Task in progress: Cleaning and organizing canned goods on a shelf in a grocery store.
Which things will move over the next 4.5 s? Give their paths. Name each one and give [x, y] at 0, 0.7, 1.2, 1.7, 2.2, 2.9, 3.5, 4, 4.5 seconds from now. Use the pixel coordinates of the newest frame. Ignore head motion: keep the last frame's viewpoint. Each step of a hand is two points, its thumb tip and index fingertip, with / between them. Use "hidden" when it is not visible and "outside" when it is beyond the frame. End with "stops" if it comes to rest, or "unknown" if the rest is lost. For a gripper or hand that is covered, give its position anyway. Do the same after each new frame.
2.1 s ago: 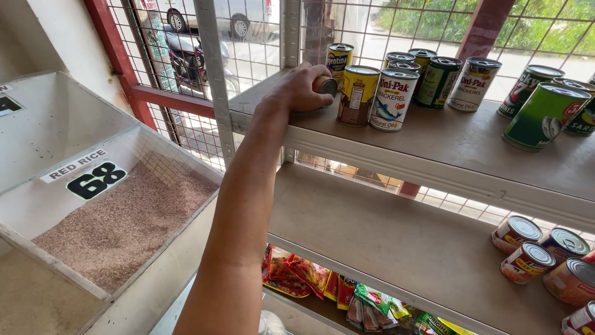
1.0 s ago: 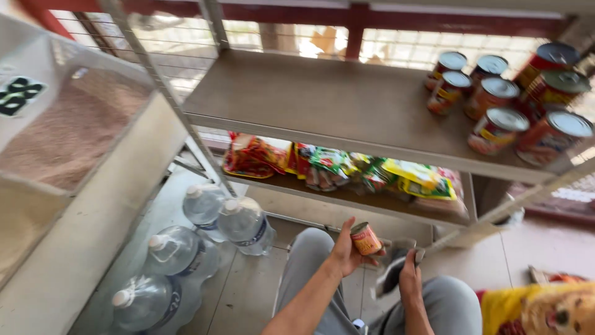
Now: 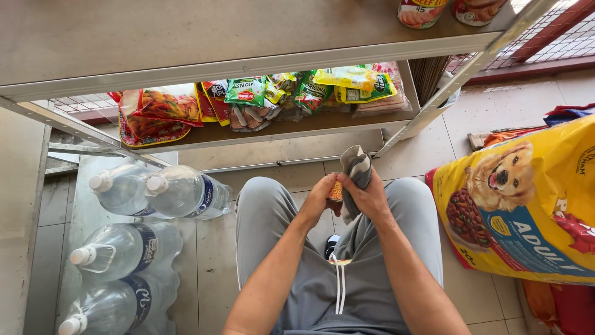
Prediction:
small orange Holiday can: [336, 191] [339, 191] [338, 191] [342, 187] [342, 183] [340, 188] [335, 188] [339, 168] [338, 96]
gray and white cleaning cloth: [354, 181] [361, 179] [361, 178] [357, 184] [353, 182] [363, 175] [359, 174] [366, 155] [357, 102]
left hand: [332, 173]/[343, 183] [328, 175]/[342, 185] [329, 179]/[341, 182] [336, 179]/[342, 177] [335, 178]/[339, 177] [336, 175]/[342, 178] [319, 175]/[332, 180] [324, 152]/[339, 157] [326, 80]/[340, 82]
right hand: [330, 183]/[346, 174] [342, 186]/[349, 187] [338, 189]/[345, 187] [333, 202]/[346, 183] [327, 205]/[346, 178] [343, 177]/[351, 183] [340, 179]/[340, 176] [345, 163]/[353, 149] [331, 137]/[356, 59]

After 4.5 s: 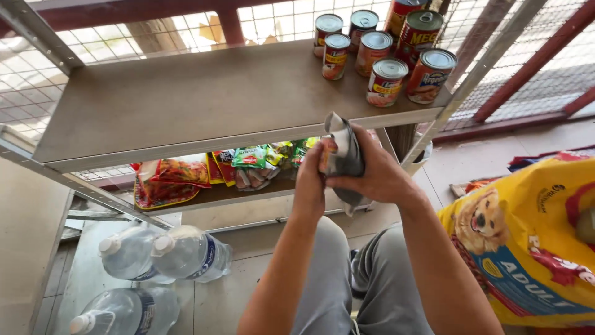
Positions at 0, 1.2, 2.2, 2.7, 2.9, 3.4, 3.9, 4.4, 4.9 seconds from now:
small orange Holiday can: [329, 155] [337, 154] [334, 158] [337, 155] [339, 156] [337, 159] [343, 158] [346, 156] [341, 157]
gray and white cleaning cloth: [345, 160] [363, 145] [348, 151] [352, 152] [355, 149] [359, 149] [370, 144] [377, 143] [364, 154]
left hand: [319, 144]/[330, 145] [331, 141]/[339, 141] [323, 145]/[329, 143] [324, 146]/[332, 143] [329, 148]/[334, 144] [333, 150]/[334, 144] [336, 149]/[337, 143] [361, 170]/[347, 140] [360, 163]/[344, 133]
right hand: [327, 188]/[340, 128] [342, 148]/[356, 141] [326, 171]/[345, 131] [329, 166]/[350, 147] [332, 159]/[352, 138] [340, 150]/[354, 142] [349, 138]/[359, 146] [372, 140]/[363, 153] [348, 156]/[351, 141]

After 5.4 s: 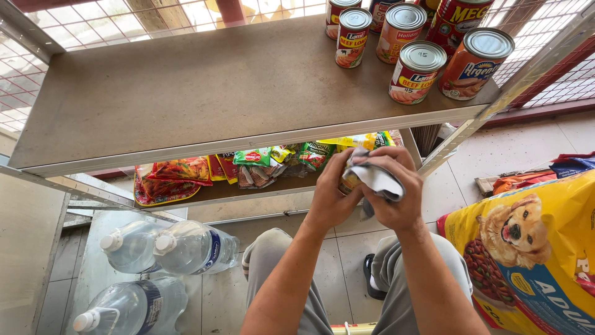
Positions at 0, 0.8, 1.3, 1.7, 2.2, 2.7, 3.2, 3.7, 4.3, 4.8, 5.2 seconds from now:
small orange Holiday can: [351, 177] [354, 177] [344, 164] [337, 154] [338, 166] [343, 169] [346, 171] [345, 172] [356, 186] [355, 198] [356, 197]
gray and white cleaning cloth: [375, 177] [380, 175] [368, 184] [416, 163] [378, 184] [378, 181] [378, 177] [368, 181] [379, 179] [373, 185] [382, 183]
left hand: [375, 183]/[359, 147] [373, 183]/[359, 149] [369, 182]/[354, 148] [341, 166]/[323, 143] [366, 187]/[336, 150] [369, 189]/[341, 153] [369, 191]/[344, 157] [367, 192]/[346, 157] [375, 206]/[362, 166] [368, 198]/[366, 172] [363, 194]/[366, 173]
right hand: [362, 181]/[363, 166] [367, 175]/[367, 162] [357, 188]/[355, 170] [439, 163]/[424, 152] [374, 190]/[362, 162] [378, 186]/[371, 169] [380, 181]/[374, 167] [366, 190]/[360, 167] [380, 177]/[376, 170] [375, 185]/[368, 176] [388, 181]/[377, 176]

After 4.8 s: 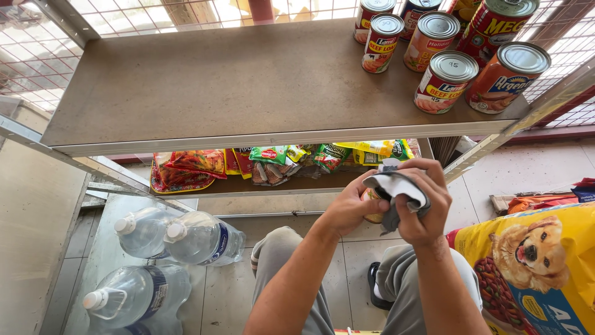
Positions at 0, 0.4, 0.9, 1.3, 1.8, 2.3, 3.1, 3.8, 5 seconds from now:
small orange Holiday can: [375, 204] [375, 203] [374, 204] [374, 200] [373, 202] [368, 198] [362, 192] [379, 177] [398, 183]
gray and white cleaning cloth: [397, 192] [405, 191] [401, 191] [410, 189] [395, 191] [394, 196] [387, 191] [422, 165] [418, 181]
left hand: [388, 204]/[388, 179] [382, 200]/[386, 180] [388, 205]/[387, 181] [388, 209]/[387, 181] [358, 187]/[381, 174] [349, 183]/[374, 174] [335, 171]/[366, 169] [390, 197]/[377, 160] [407, 203]/[387, 164]
right hand: [399, 191]/[391, 182] [412, 189]/[400, 183] [410, 189]/[396, 186] [418, 177]/[404, 193] [401, 188]/[390, 184] [398, 195]/[385, 191] [393, 190]/[379, 181] [437, 155]/[419, 161] [419, 163]/[410, 160]

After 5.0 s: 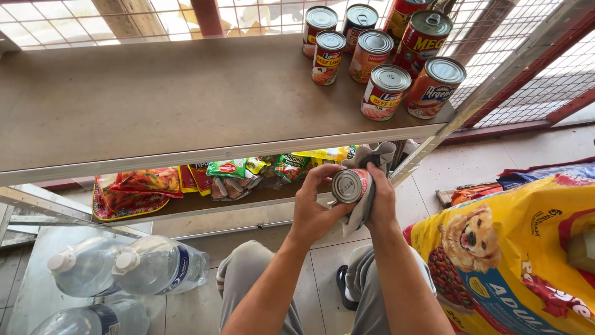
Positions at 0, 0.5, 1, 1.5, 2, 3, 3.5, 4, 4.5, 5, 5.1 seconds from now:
small orange Holiday can: [351, 185] [344, 184] [332, 184] [321, 188] [322, 179] [358, 175] [379, 186] [352, 195] [345, 199] [346, 199] [351, 199]
gray and white cleaning cloth: [369, 181] [371, 183] [346, 180] [338, 193] [332, 193] [377, 195] [395, 209] [367, 205] [368, 204] [368, 206] [376, 207]
left hand: [360, 204]/[339, 168] [348, 193]/[327, 162] [314, 165]/[322, 163] [292, 160]/[322, 170] [300, 161]/[329, 167] [348, 180]/[352, 169] [376, 186]/[372, 178] [357, 206]/[346, 174] [344, 202]/[340, 173] [349, 197]/[353, 197] [349, 194]/[355, 198]
right hand: [368, 165]/[360, 163] [366, 165]/[364, 163] [341, 184]/[348, 167] [324, 222]/[328, 170] [312, 214]/[328, 162] [358, 206]/[373, 162] [367, 210]/[389, 178] [344, 215]/[365, 180] [337, 230]/[349, 191] [331, 222]/[357, 178] [330, 229]/[356, 180]

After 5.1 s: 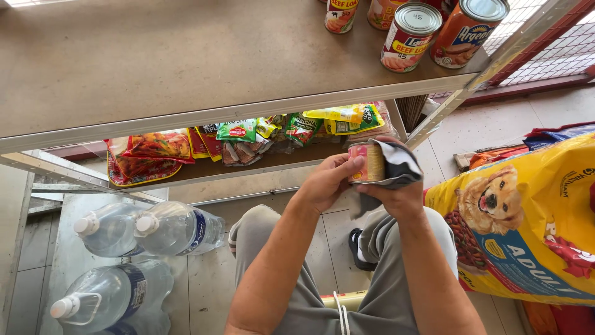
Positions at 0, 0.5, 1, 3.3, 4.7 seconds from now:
small orange Holiday can: [366, 163] [342, 119] [330, 44] [323, 67] [323, 67]
gray and white cleaning cloth: [392, 169] [406, 157] [410, 158] hidden [345, 183]
left hand: [364, 157]/[370, 162] [353, 116]/[344, 111] [351, 57]/[319, 30] outside outside
right hand: [344, 193]/[372, 142] [398, 138]/[405, 146] [392, 143]/[403, 150] unknown

